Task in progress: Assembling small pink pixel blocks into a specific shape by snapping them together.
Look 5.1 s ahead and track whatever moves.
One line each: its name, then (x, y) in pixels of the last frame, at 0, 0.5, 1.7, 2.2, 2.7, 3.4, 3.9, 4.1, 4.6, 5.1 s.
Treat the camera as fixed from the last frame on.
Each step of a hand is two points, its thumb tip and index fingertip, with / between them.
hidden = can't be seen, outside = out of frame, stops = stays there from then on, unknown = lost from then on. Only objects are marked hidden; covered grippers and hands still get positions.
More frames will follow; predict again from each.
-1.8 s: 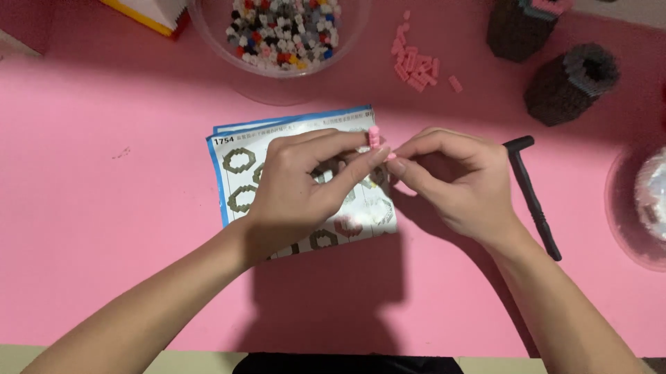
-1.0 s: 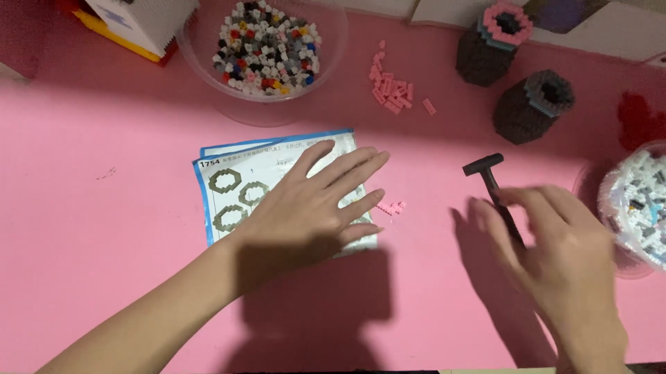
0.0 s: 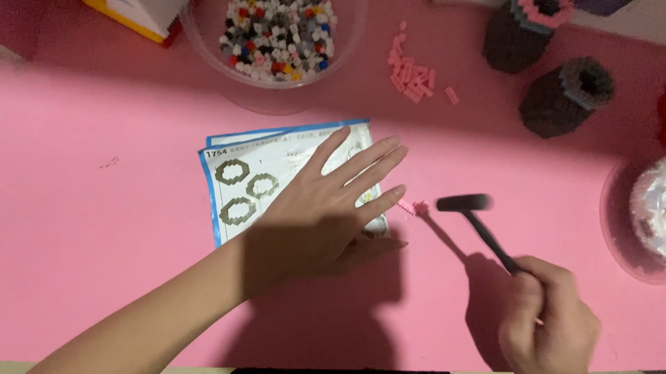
pink block assembly: (412, 208) (412, 208) (412, 208) (398, 184) (403, 190) (421, 187) (423, 192) (423, 196) (420, 205) (412, 204)
small black hammer: (493, 246) (475, 241) (535, 218) stops
blue-edged instruction sheet: (295, 191) (295, 191) (295, 191) (298, 199) (298, 193) (299, 180) (300, 180) (299, 181) (311, 186) (315, 182)
left hand: (401, 243)/(399, 193) (402, 245)/(400, 194) (404, 240)/(428, 156) (334, 186)/(303, 154) (338, 158)/(328, 125) (319, 112)/(288, 109) (317, 111)/(282, 115) (320, 107)/(276, 129) (325, 107)/(294, 132) (306, 108)/(293, 147)
right hand: (531, 278)/(519, 262) (511, 274)/(505, 258) (419, 222)/(446, 198) (403, 184)/(409, 171) (400, 194)/(407, 177) (413, 195)/(423, 179) (420, 192)/(425, 179) (418, 199)/(424, 178) (411, 211)/(421, 189) (408, 210)/(419, 190)

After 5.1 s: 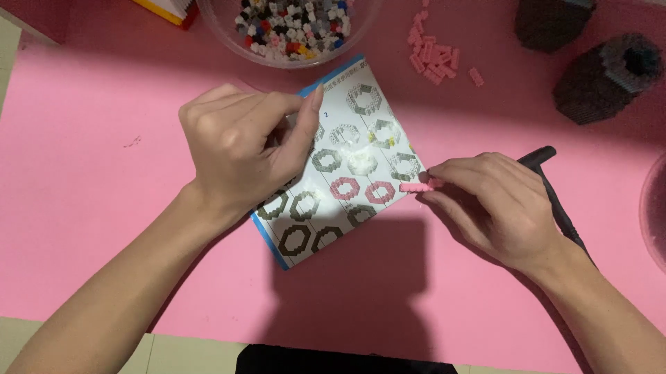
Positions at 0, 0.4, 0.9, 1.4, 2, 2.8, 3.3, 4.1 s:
pink block assembly: (419, 187) (416, 185) (427, 185) (441, 191) (447, 187) (435, 190) (436, 185) (432, 193)
left hand: (313, 85)/(299, 126) (308, 89)/(294, 134) (317, 99)/(301, 140) (320, 106)/(305, 146) (322, 107)/(306, 147) (324, 109)/(304, 146) stops
right hand: (420, 195)/(431, 174) (421, 198)/(431, 184) (429, 197)/(429, 179) (458, 171)/(438, 175) (464, 159)/(462, 198) (457, 174)/(444, 181) (449, 195)/(445, 165) (441, 203)/(442, 181)

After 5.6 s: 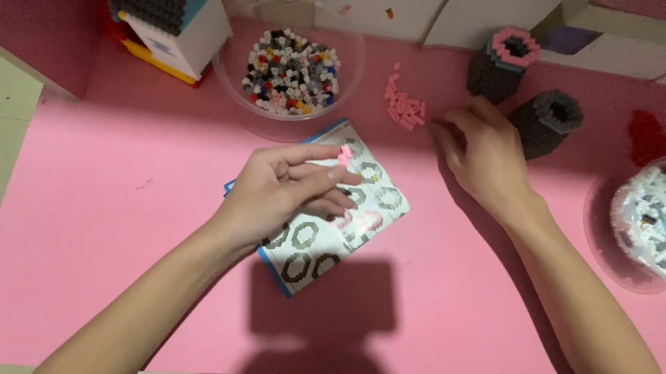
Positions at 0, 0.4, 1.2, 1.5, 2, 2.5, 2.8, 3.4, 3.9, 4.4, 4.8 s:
pink block assembly: (344, 156) (333, 146) (335, 155) (333, 155) (331, 178) (343, 192) (359, 216) (367, 224) stops
long pink block: (434, 119) (433, 168) (377, 214) (375, 215) (375, 216) (382, 209) (386, 207) (380, 209) (379, 209) (377, 211) (375, 216)
left hand: (342, 173)/(353, 156) (326, 150)/(341, 152) (333, 160)/(343, 153) (331, 154)/(343, 158) (338, 156)/(348, 173) (350, 177)/(360, 187) (363, 202)/(373, 213) (370, 212)/(382, 216) (369, 211)/(382, 222) (369, 213)/(376, 226) (369, 216)/(372, 238)
right hand: (439, 128)/(438, 119) (436, 162)/(436, 162) (381, 226)/(383, 217) (384, 232)/(383, 217) (387, 227)/(371, 200) (385, 223)/(377, 200) (384, 220)/(388, 192) (381, 220)/(381, 196) (381, 219)/(379, 196) (379, 218)/(378, 199) (373, 229)/(373, 207)

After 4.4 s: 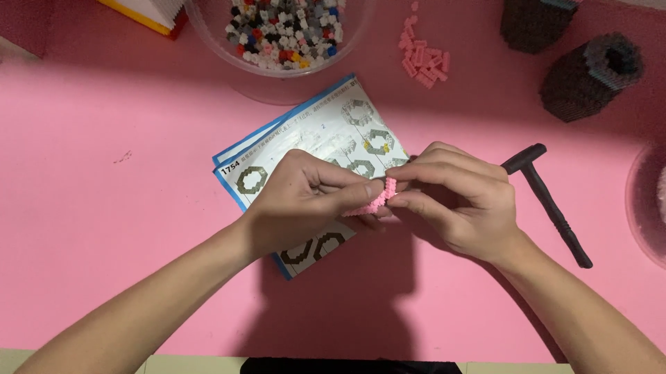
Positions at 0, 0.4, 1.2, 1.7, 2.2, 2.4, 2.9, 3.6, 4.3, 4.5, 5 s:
pink block assembly: (376, 203) (377, 205) (421, 213) (415, 229) stops
small black hammer: (547, 202) (547, 202) (547, 202) (547, 202) (547, 202) (547, 202) (549, 213) (508, 288) (473, 262) (471, 262) (541, 213)
long pink block: (390, 187) (387, 193) (434, 203) (425, 220) (424, 219) stops
left hand: (381, 192)/(389, 204) (381, 196)/(384, 219) (283, 78)/(327, 117) (418, 306)/(406, 245) (413, 295)/(394, 231) (414, 292)/(393, 229) (414, 295)/(391, 235) (416, 293)/(393, 232) (418, 293)/(398, 234) (419, 294)/(400, 232) (418, 293)/(393, 233)
right hand: (392, 197)/(392, 173) (385, 208)/(386, 183) (424, 226)/(428, 196) (423, 232)/(420, 214) (422, 235)/(422, 215) (530, 214)/(520, 175) (564, 246)/(575, 236) (541, 321)/(513, 323) (487, 286)/(491, 332) (480, 282)/(488, 293) (560, 247)/(557, 244)

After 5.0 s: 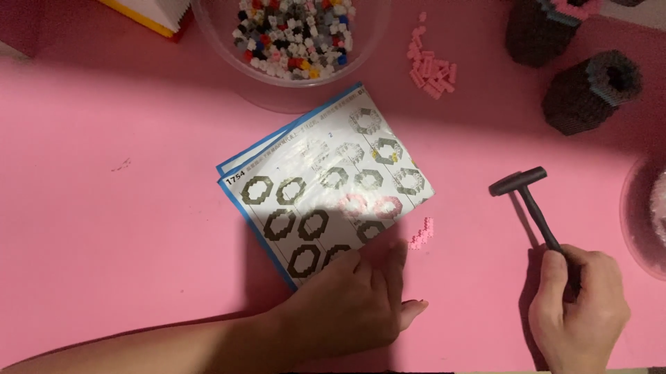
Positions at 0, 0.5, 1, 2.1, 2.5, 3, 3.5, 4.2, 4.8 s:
pink block assembly: (421, 238) (421, 238) (425, 255) (434, 222) (334, 126) (340, 132) (356, 136) (379, 171) (383, 176)
long pink block: (429, 226) (429, 226) (436, 246) (462, 238) (362, 147) (361, 154) (360, 168) (375, 198) (375, 198)
tiny pink block: (423, 17) (423, 17) (423, 17) (423, 17) (423, 17) (422, 21) (419, 145) (384, 200) (386, 205)
left hand: (424, 305)/(399, 245) (424, 309)/(401, 254) (427, 315)/(402, 261) (438, 272)/(443, 261) (346, 139)/(366, 150) (355, 144)/(365, 151) (357, 159)/(375, 162) (376, 177)/(384, 200) (380, 173)/(383, 209)
right hand: (558, 258)/(555, 254) (478, 256)/(505, 245) (430, 265)/(440, 235) (440, 243)/(472, 238) (482, 39)/(479, 35) (423, 13)/(429, 17) (418, 152)/(417, 147) (381, 207)/(392, 203) (390, 216)/(394, 198)

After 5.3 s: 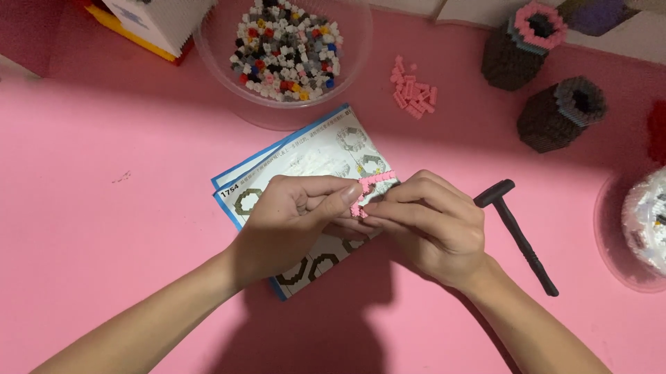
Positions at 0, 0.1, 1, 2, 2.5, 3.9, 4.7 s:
pink block assembly: (364, 189) (364, 190) (364, 191) (363, 191) (379, 203) (416, 263) (413, 265)
small black hammer: (516, 233) (516, 233) (516, 233) (516, 233) (516, 233) (490, 320) (486, 316)
long pink block: (356, 209) (356, 211) (355, 212) (352, 213) (382, 224) hidden hidden
left hand: (362, 191)/(381, 193) (361, 193)/(380, 199) (362, 191)/(380, 209) (357, 193)/(372, 220) (372, 219)/(373, 204) (417, 334)/(412, 261) (416, 332)/(409, 261)
right hand: (373, 219)/(369, 211) (376, 214)/(369, 210) (378, 215)/(371, 213) (373, 215)/(362, 210) (378, 233)/(391, 218) (517, 357)/(503, 363) (522, 360)/(503, 349)

